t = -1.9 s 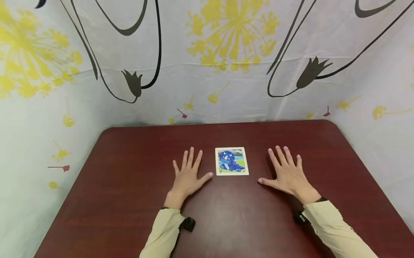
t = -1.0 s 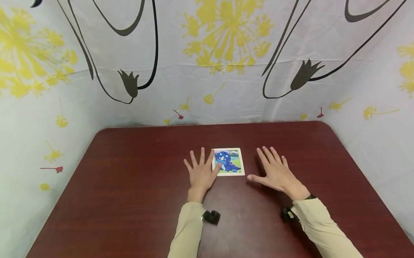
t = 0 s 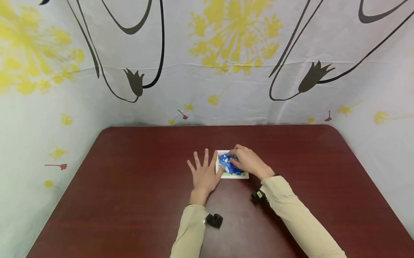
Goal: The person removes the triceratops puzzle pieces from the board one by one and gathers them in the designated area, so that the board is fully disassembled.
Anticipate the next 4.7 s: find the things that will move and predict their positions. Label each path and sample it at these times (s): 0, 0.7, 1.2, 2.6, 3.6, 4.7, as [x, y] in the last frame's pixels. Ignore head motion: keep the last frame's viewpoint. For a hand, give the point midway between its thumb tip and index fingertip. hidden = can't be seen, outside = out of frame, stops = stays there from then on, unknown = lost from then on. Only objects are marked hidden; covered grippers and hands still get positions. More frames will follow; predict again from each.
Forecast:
pink and blue corner puzzle piece: [223, 157] [223, 157] [222, 156] [222, 157] [230, 149] [249, 154]
right hand: [233, 158] [227, 156] [226, 157] [227, 158] [235, 149] [254, 155]

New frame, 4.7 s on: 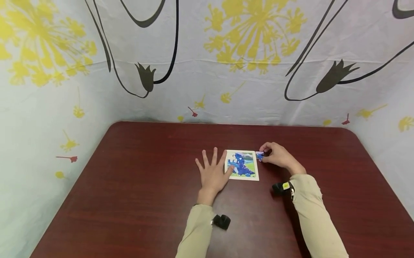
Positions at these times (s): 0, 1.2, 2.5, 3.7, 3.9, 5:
blue and white edge puzzle piece: [240, 157] [240, 157] [240, 156] [241, 156] [242, 155] [267, 152]
right hand: [265, 157] [252, 157] [240, 159] [243, 157] [244, 157] [271, 152]

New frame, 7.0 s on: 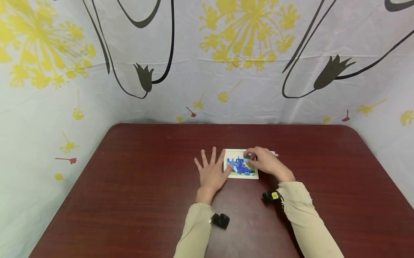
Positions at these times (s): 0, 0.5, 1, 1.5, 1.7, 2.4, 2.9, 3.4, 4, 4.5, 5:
mountain scenery corner puzzle piece: [247, 156] [247, 156] [248, 156] [248, 156] [249, 155] [254, 150] [273, 146] [285, 153] stops
right hand: [249, 159] [250, 160] [249, 159] [250, 158] [251, 157] [258, 149] [279, 144] [291, 153] [291, 155] [290, 154] [272, 149]

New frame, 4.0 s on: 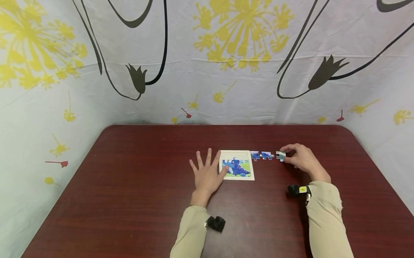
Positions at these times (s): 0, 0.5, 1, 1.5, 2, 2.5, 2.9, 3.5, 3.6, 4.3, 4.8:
light blue edge puzzle piece: [227, 163] [227, 163] [227, 163] [227, 163] [227, 163] [228, 164] [228, 163] [228, 163] [228, 163] [240, 157] [254, 159]
right hand: [286, 156] [286, 155] [268, 150] [232, 165] [231, 165] [231, 164] [231, 164] [231, 165] [231, 165] [243, 158] [258, 160]

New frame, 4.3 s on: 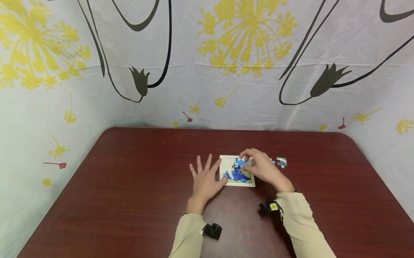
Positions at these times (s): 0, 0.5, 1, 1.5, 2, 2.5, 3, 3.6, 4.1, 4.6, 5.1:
light blue edge puzzle piece: [241, 163] [255, 165] [259, 169] stops
right hand: [244, 164] [259, 166] [264, 169] [266, 171] [264, 172] [264, 172] [265, 170] [246, 170] [241, 170] stops

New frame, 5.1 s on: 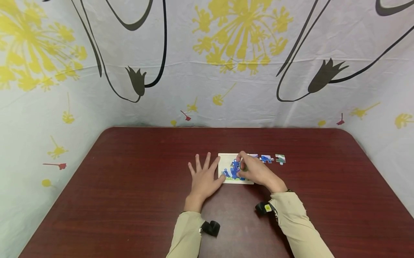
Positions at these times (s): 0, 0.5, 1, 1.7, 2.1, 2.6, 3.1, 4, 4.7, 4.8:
dark blue interior puzzle piece: [235, 166] [236, 166] [243, 164] [250, 164] [257, 165] [264, 166] [268, 169] stops
right hand: [240, 168] [242, 167] [248, 164] [256, 165] [264, 165] [270, 166] [274, 169] [276, 170] stops

